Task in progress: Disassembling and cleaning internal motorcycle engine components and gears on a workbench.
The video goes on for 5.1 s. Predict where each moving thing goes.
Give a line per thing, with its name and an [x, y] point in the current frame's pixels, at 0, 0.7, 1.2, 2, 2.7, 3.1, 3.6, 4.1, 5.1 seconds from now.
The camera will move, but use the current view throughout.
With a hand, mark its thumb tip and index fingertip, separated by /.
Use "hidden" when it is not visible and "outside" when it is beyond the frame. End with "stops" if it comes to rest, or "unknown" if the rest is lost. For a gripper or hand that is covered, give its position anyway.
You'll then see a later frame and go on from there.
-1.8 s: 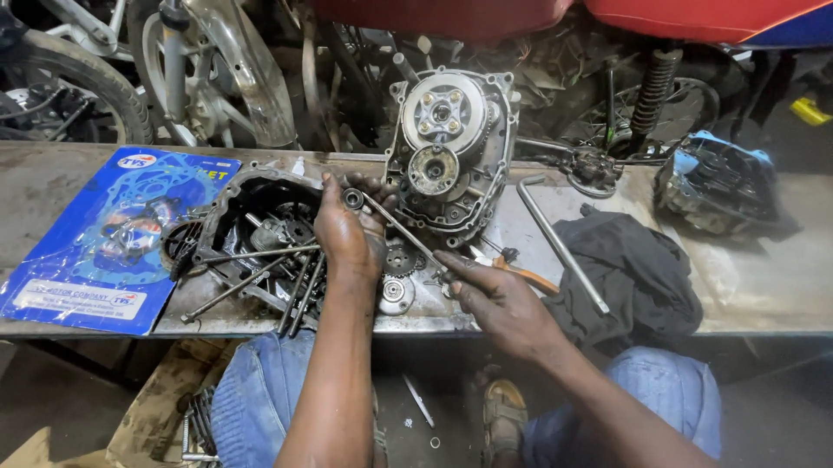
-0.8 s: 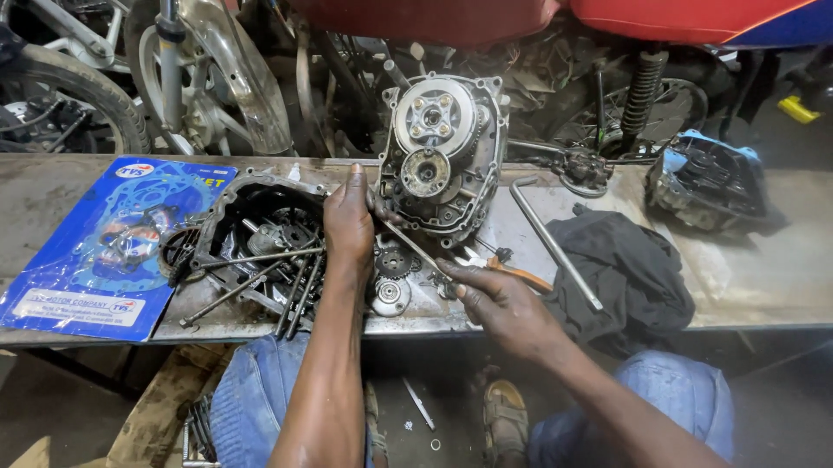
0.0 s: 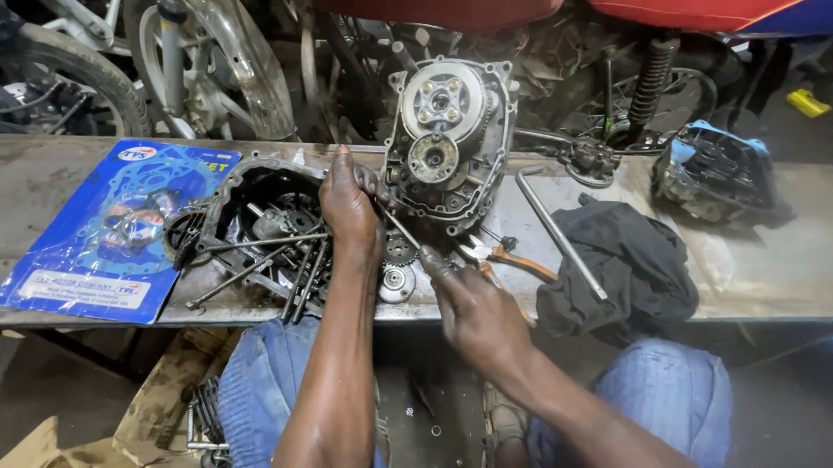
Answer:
long screwdriver: [419, 247] [415, 241] [457, 249] [429, 253] [422, 246] [526, 252] [515, 268] [535, 205] [531, 197]
small ball bearing: hidden [361, 187] hidden hidden [383, 181] [373, 187] [367, 181] [392, 152] [442, 95]
left hand: [339, 148]/[358, 183] [333, 160]/[369, 167] [362, 153]/[384, 192] [348, 155]/[376, 185] [384, 178]/[379, 161] [387, 184]/[387, 168] [372, 169]/[375, 170] [413, 163]/[417, 140] [444, 108]/[440, 93]
right hand: [434, 293]/[427, 279] [443, 282]/[432, 262] [470, 274]/[454, 260] [437, 302]/[423, 278] [433, 294]/[433, 247] [525, 262]/[523, 237] [500, 294]/[499, 287] [534, 237]/[537, 220] [508, 240]/[519, 219]

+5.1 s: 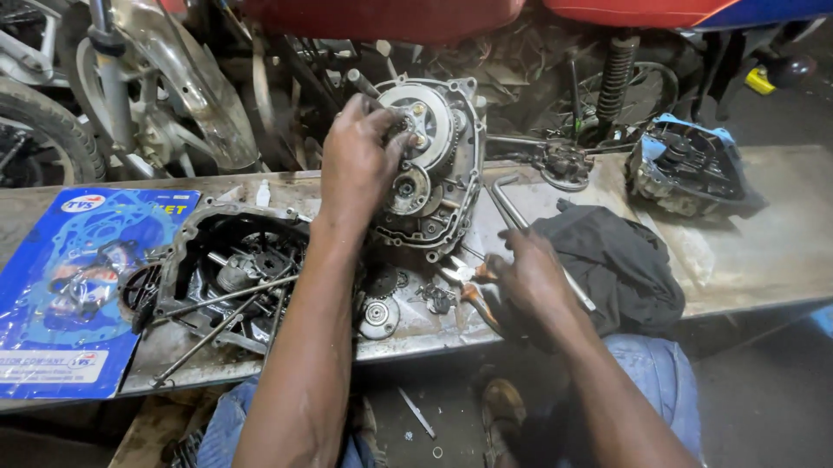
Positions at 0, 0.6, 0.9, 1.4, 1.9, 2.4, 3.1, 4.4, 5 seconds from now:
L-shaped socket wrench: [526, 229] [534, 241] [537, 240] [536, 228] [478, 178] [464, 152] [458, 151] [442, 149] [443, 164]
left hand: [409, 139]/[403, 124] [406, 134]/[408, 118] [408, 134]/[411, 116] [392, 134]/[393, 119] [396, 137]/[380, 129] [398, 137]/[368, 132] [396, 136]/[365, 132] [374, 146]/[385, 139] [378, 152]/[373, 131]
right hand: [490, 266]/[499, 241] [507, 294]/[507, 270] [540, 251]/[543, 242] [547, 231]/[546, 232] [488, 182]/[479, 211] [495, 200]/[469, 184] [490, 191]/[459, 163] [458, 167]/[435, 155] [469, 204]/[439, 173]

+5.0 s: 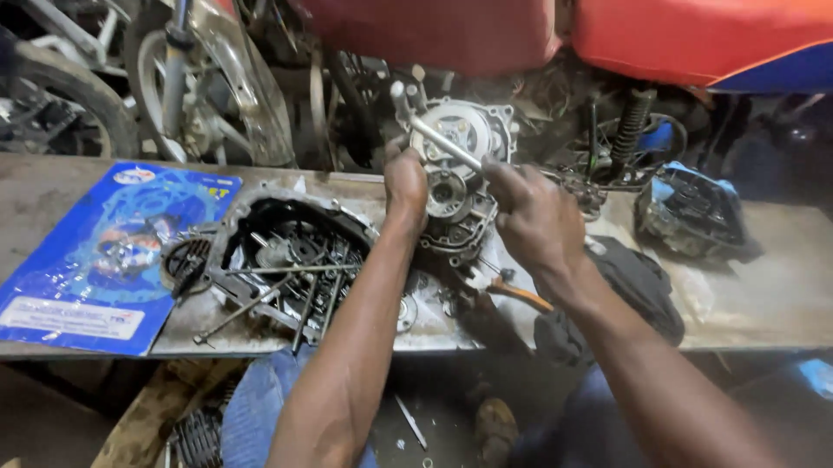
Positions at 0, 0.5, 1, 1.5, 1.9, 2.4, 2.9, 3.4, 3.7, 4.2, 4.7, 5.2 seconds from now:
L-shaped socket wrench: [488, 174] [499, 168] [511, 166] [498, 170] [507, 164] [516, 176] [537, 173] [520, 167] [532, 170] [521, 176] [536, 172] [515, 175]
left hand: [421, 161]/[418, 143] [442, 145]/[418, 140] [445, 146]/[412, 140] [419, 152]/[409, 139] [423, 162]/[412, 141] [426, 162]/[414, 143] [425, 154]/[402, 138] [430, 160]/[417, 142] [425, 160]/[412, 141] [422, 160]/[412, 143] [429, 158]/[416, 141] [429, 162]/[415, 140]
right hand: [506, 212]/[482, 182] [518, 207]/[494, 175] [530, 201]/[512, 180] [508, 196]/[499, 183] [525, 195]/[507, 176] [526, 202]/[518, 192] [547, 199]/[537, 184] [537, 194]/[525, 181] [542, 195]/[532, 183] [531, 192]/[517, 185] [540, 190]/[531, 182] [526, 194]/[517, 183]

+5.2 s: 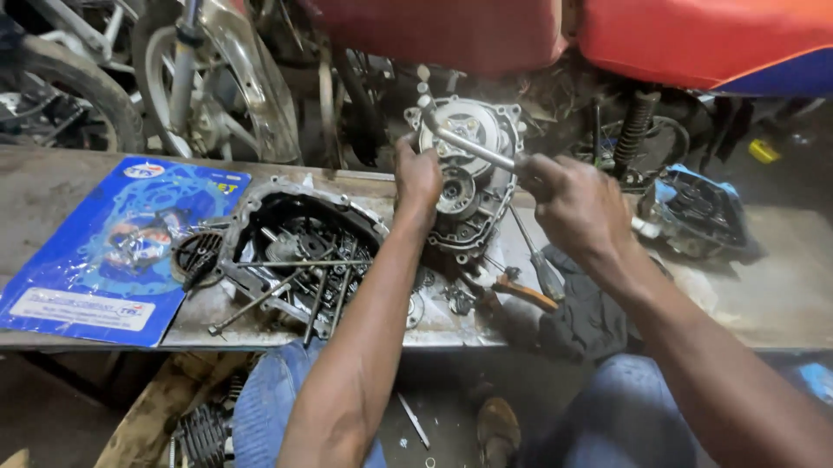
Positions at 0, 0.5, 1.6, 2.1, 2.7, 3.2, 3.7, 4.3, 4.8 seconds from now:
L-shaped socket wrench: [523, 170] [547, 173] [566, 252] [561, 262] [570, 268] [562, 270] [572, 261] stops
crankcase cover holding long bolts: [302, 254] [302, 254] [302, 254] [302, 254] [302, 254] [317, 263] [306, 250] [303, 238] [326, 236]
round metal rotor cap: [414, 309] [414, 309] [414, 309] [414, 309] [414, 309] [414, 309] [414, 309] [414, 324] [482, 207]
left hand: [439, 157]/[424, 136] [431, 156]/[418, 129] [491, 171]/[473, 155] [463, 151]/[466, 143] [414, 139]/[406, 144] [336, 170]/[316, 163] [284, 199]/[297, 187] [268, 183]/[277, 175] [411, 178]/[408, 170]
right hand: [534, 189]/[525, 178] [557, 202]/[538, 180] [569, 253]/[569, 249] [569, 258]/[567, 252] [531, 220]/[526, 215] [527, 223]/[524, 232] [461, 304]/[458, 298] [401, 353]/[419, 325] [453, 233]/[489, 199]

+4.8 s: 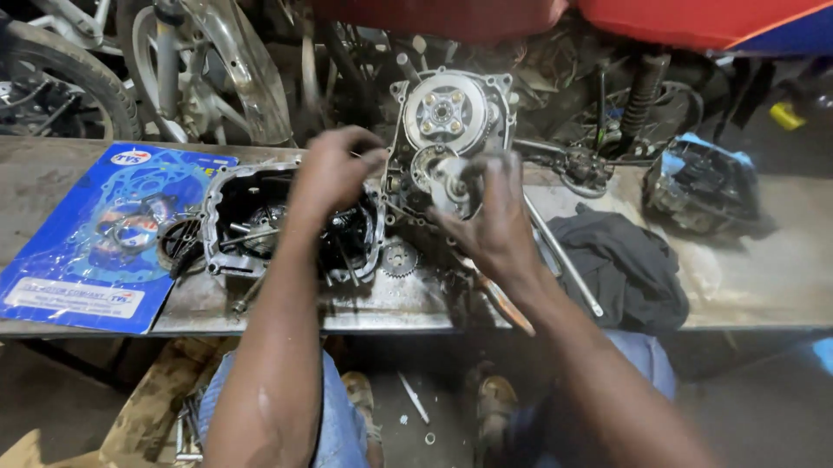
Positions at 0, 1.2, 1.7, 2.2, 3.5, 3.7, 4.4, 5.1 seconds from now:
round metal rotor cap: [454, 186] [423, 239] [430, 276] stops
dark grey rag: [621, 270] [621, 270] [614, 276] [650, 250] [598, 245] [614, 251] [612, 260] [570, 261]
left hand: [386, 156]/[384, 148] [388, 197]/[393, 185] [415, 171]/[411, 171] [416, 163]/[421, 170] [424, 152]/[426, 157] [426, 161]/[428, 150] [432, 167]/[435, 152] [437, 172]/[444, 163]
right hand: [428, 214]/[464, 176] [425, 248]/[424, 233] [584, 210]/[588, 188] [821, 92]/[832, 80] [505, 149]/[522, 152] [443, 177]/[460, 152] [476, 196]/[472, 185] [444, 166]/[438, 160]

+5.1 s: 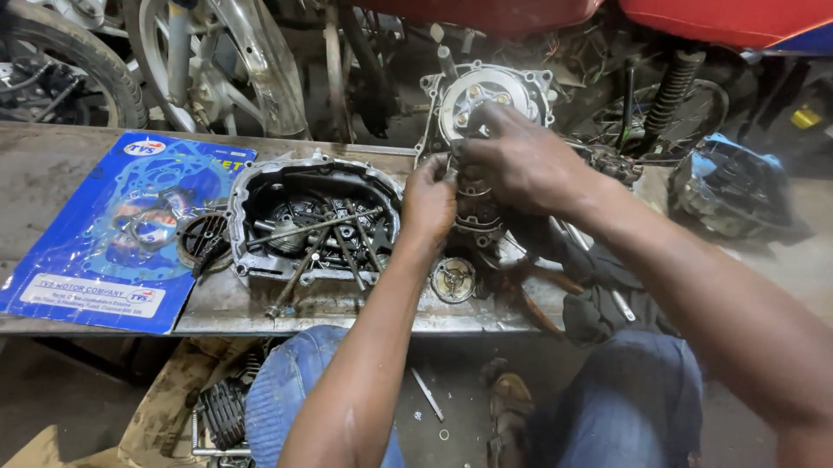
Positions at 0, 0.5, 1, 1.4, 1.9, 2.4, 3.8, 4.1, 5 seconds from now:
dark grey rag: [609, 273] [627, 294] [635, 311] [647, 283] [659, 289] [660, 292] [654, 294] [639, 286] [629, 302]
left hand: [466, 174]/[472, 164] [460, 182]/[469, 164] [462, 172]/[464, 159] [475, 171]/[472, 160] [460, 170]/[464, 157] [468, 166]/[468, 152] [443, 152]/[453, 154] [447, 157]/[451, 157] [455, 161]/[454, 162]
right hand: [475, 169]/[468, 161] [497, 174]/[476, 158] [492, 175]/[492, 156] [484, 200]/[487, 163] [470, 186]/[460, 179] [490, 222]/[483, 221] [485, 167]/[477, 157] [442, 190]/[447, 186] [446, 219]/[451, 205]

